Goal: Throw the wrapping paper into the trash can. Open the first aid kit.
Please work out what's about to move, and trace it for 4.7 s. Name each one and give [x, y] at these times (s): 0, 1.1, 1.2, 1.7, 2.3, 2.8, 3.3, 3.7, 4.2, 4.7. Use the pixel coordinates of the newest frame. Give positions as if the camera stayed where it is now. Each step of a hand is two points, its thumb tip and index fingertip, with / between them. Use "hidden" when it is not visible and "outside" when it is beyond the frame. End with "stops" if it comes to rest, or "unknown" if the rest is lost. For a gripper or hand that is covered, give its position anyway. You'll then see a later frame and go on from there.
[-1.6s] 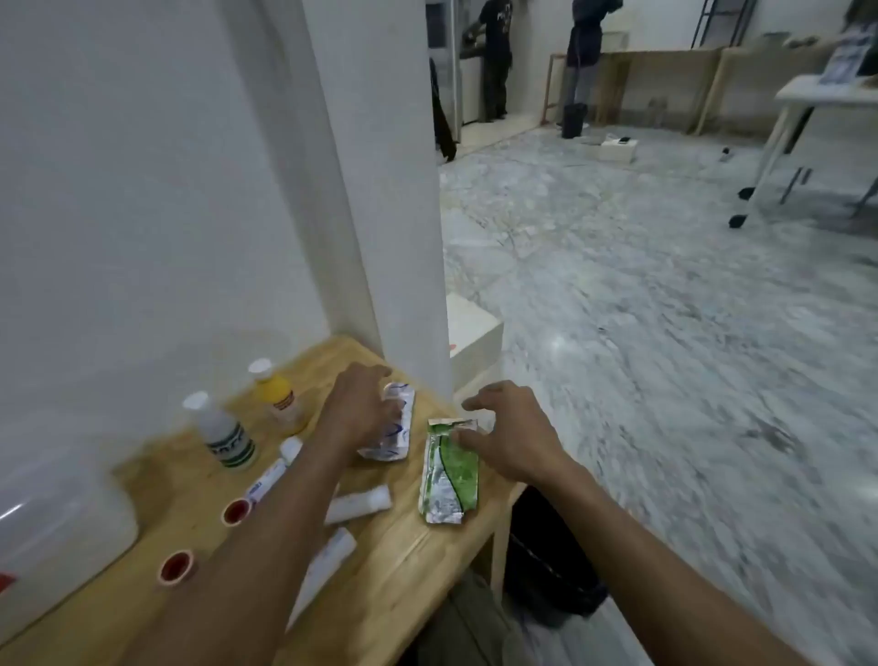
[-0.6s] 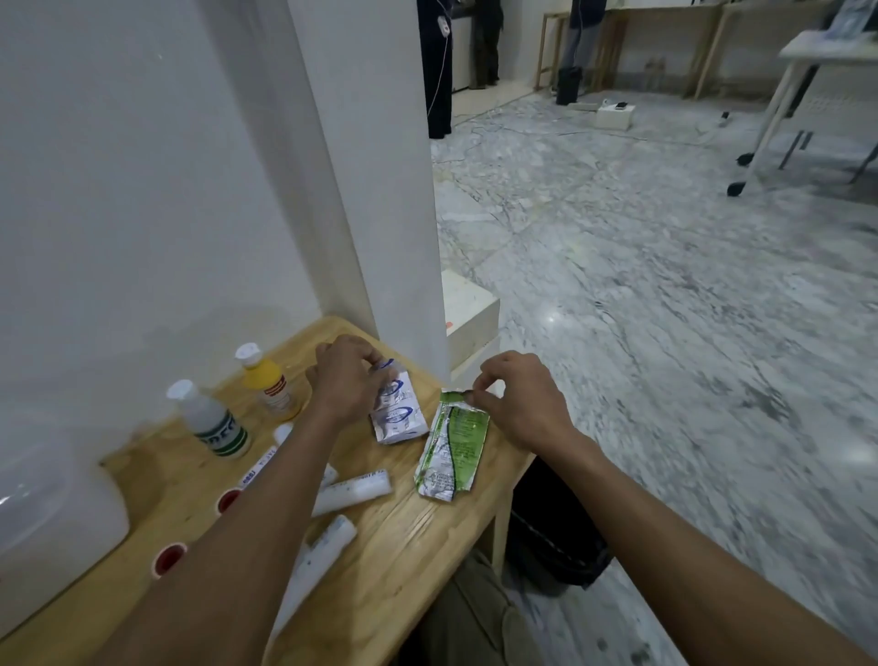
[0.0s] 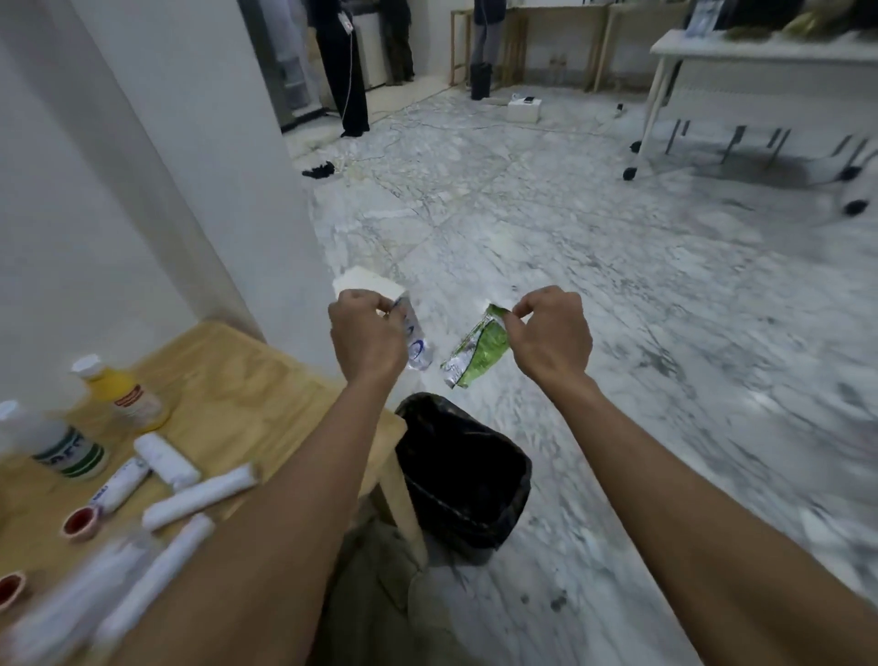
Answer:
white and blue wrapper: [414, 338] [472, 459] [468, 484] [468, 484] hidden hidden hidden hidden hidden hidden
green and silver wrapper: [479, 350] [485, 453] [482, 496] [482, 496] [482, 496] hidden hidden hidden hidden hidden
left hand: [401, 296]/[397, 311] [459, 404]/[443, 402] [459, 404]/[439, 398] [470, 379]/[461, 385] [320, 297]/[316, 304] outside outside outside outside outside
right hand: [513, 312]/[513, 320] [500, 401]/[513, 395] [494, 401]/[515, 389] [498, 386]/[511, 379] [376, 301]/[380, 293] outside outside outside outside outside

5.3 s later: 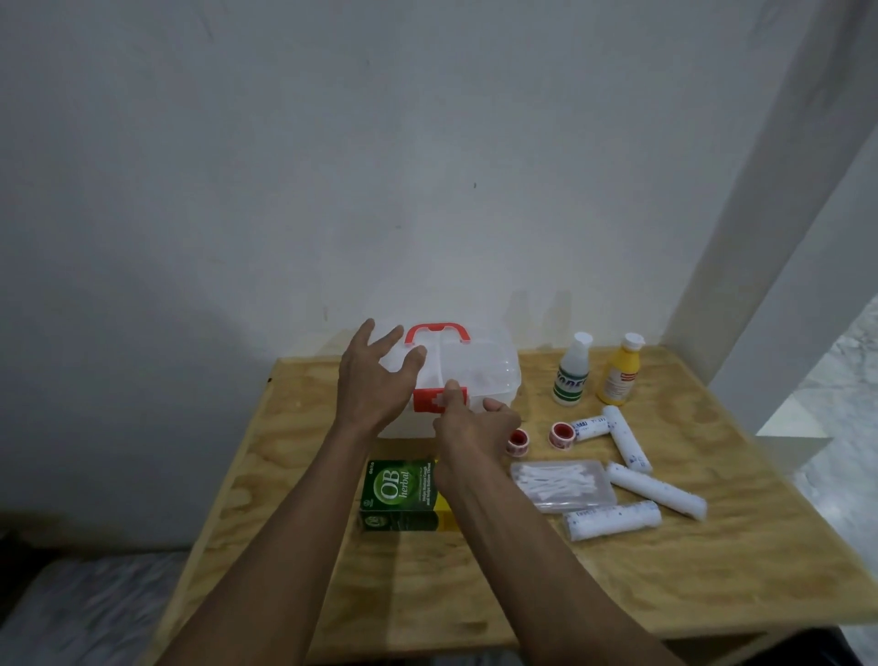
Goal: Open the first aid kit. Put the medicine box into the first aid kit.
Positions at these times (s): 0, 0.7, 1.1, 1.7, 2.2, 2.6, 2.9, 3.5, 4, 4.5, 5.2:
green and yellow medicine box: [407, 496] [407, 496] [407, 496] [407, 496] [407, 496] [407, 496] [407, 496] [407, 496] [407, 496] [419, 495] [464, 463]
left hand: [419, 343]/[397, 323] [420, 346]/[397, 324] [413, 343]/[382, 315] [393, 346]/[363, 336] [414, 365]/[373, 330] [430, 365]/[420, 340] [424, 368]/[412, 340] [423, 368]/[412, 341] [409, 365]/[410, 341] stops
right hand: [453, 384]/[487, 399] [438, 404]/[455, 375] [451, 386]/[460, 374] [453, 258]/[459, 246] [444, 210]/[456, 202] [440, 205]/[458, 192] [446, 207]/[451, 198] [457, 207]/[463, 195] [481, 385]/[484, 346] [445, 523]/[458, 441] [497, 489]/[497, 418]

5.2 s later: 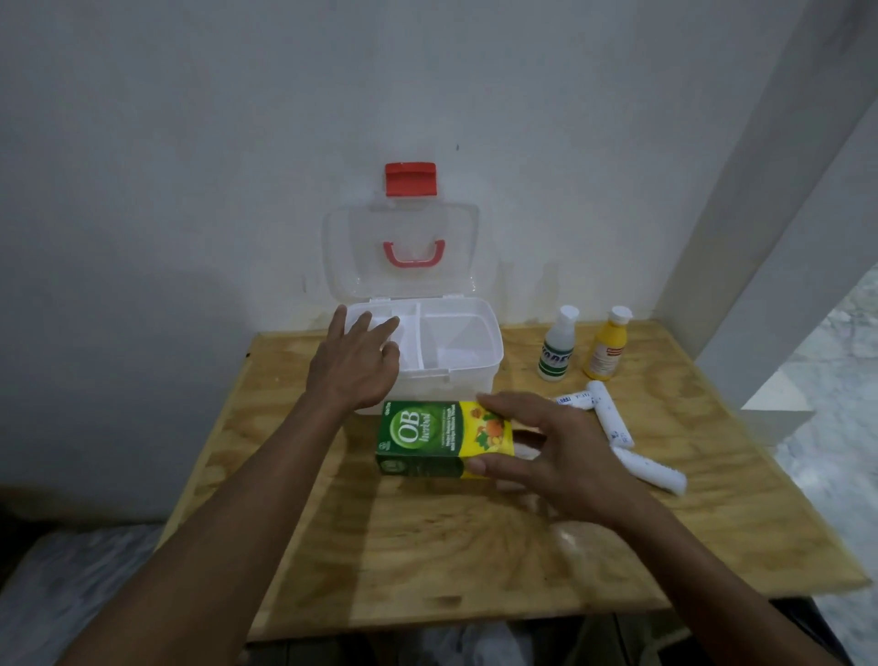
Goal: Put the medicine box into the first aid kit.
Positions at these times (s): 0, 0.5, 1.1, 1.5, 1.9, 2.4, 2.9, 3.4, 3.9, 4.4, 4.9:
green and yellow medicine box: [443, 438] [503, 314] [452, 333] [443, 345] [439, 356] [442, 358] [436, 359] stops
right hand: [474, 465]/[476, 393] [526, 324]/[531, 275] [457, 332]/[459, 294] [441, 351]/[445, 319] [451, 363]/[442, 334] [447, 320]/[434, 300] [427, 314]/[424, 283] [416, 300]/[431, 269] [410, 308]/[422, 277] [410, 302]/[431, 282] [407, 301]/[416, 289]

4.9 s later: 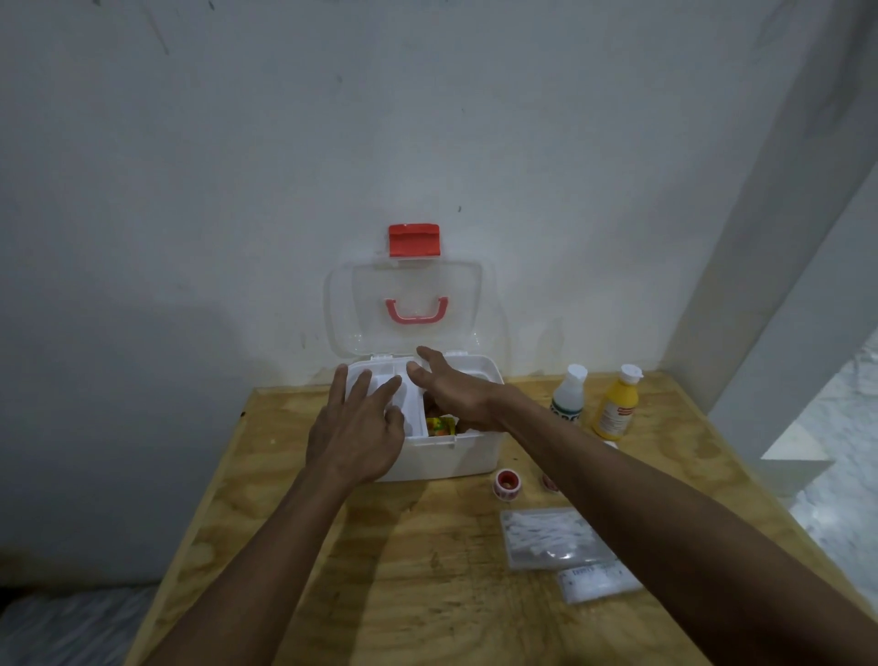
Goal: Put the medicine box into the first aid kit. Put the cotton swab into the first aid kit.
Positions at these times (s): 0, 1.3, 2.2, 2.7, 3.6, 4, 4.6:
clear box of cotton swabs: [551, 538] [560, 542] [500, 383] [456, 388] [454, 395] [449, 400] [453, 404]
right hand: [408, 362]/[417, 347] [575, 568]/[555, 504] [507, 405]/[507, 354] [457, 405]/[453, 357] [459, 395]/[446, 372] [458, 396]/[433, 371] [454, 368]/[442, 365]

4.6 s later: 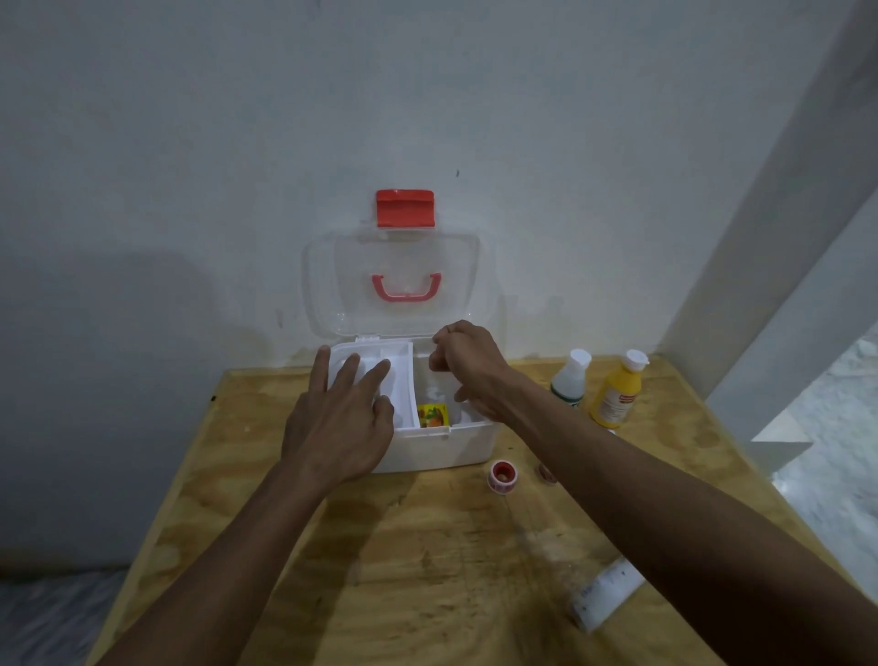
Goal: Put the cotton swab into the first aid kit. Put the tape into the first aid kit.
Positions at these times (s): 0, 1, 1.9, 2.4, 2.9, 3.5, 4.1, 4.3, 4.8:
red and white tape roll: [502, 477] [502, 477] [502, 477] [502, 477] [502, 477] [504, 475] [500, 482] [498, 483] [488, 492]
left hand: [385, 393]/[382, 355] [385, 391]/[383, 355] [384, 391]/[382, 354] [384, 390]/[380, 351] [382, 387]/[374, 357] [527, 490]/[522, 477] [517, 491]/[511, 489] [516, 489]/[509, 493] [506, 504]/[498, 513]
right hand: [446, 352]/[433, 349] [414, 334]/[403, 334] [412, 338]/[401, 342] [416, 329]/[406, 330] [500, 335]/[488, 336] [558, 462]/[560, 455] [547, 467]/[550, 461] [546, 466]/[549, 460] [546, 477]/[551, 474]

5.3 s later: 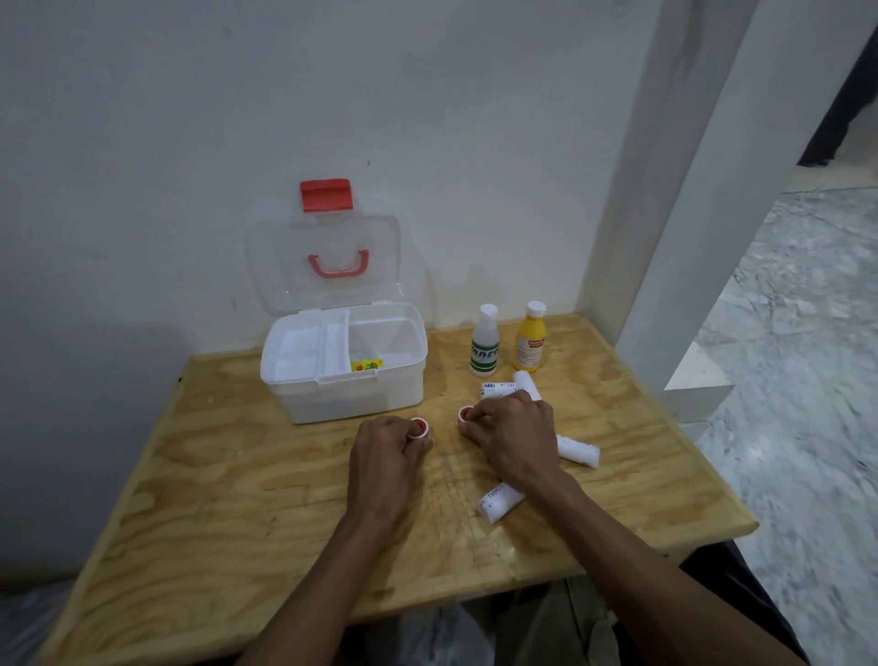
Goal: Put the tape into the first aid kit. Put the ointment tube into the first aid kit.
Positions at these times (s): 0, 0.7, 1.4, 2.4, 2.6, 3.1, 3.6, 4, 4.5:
red and white tape roll: [417, 430] [275, 344] [284, 332] [285, 339] stops
red and white tape roll: [466, 415] [363, 326] [301, 321] [309, 331] stops
left hand: [428, 430]/[422, 434] [288, 350]/[278, 345] [294, 335]/[281, 326] [288, 328]/[276, 322] [286, 304]/[273, 303] [441, 365]/[433, 353] [496, 390]/[489, 368] [502, 387]/[496, 375] [493, 380]/[488, 369]
right hand: [458, 415]/[465, 411] [347, 328]/[358, 327] [294, 320]/[299, 312] [314, 319]/[314, 309] [340, 315]/[341, 301] [530, 351]/[530, 347] [522, 390]/[539, 381] [527, 393]/[534, 396] [541, 378]/[547, 369]

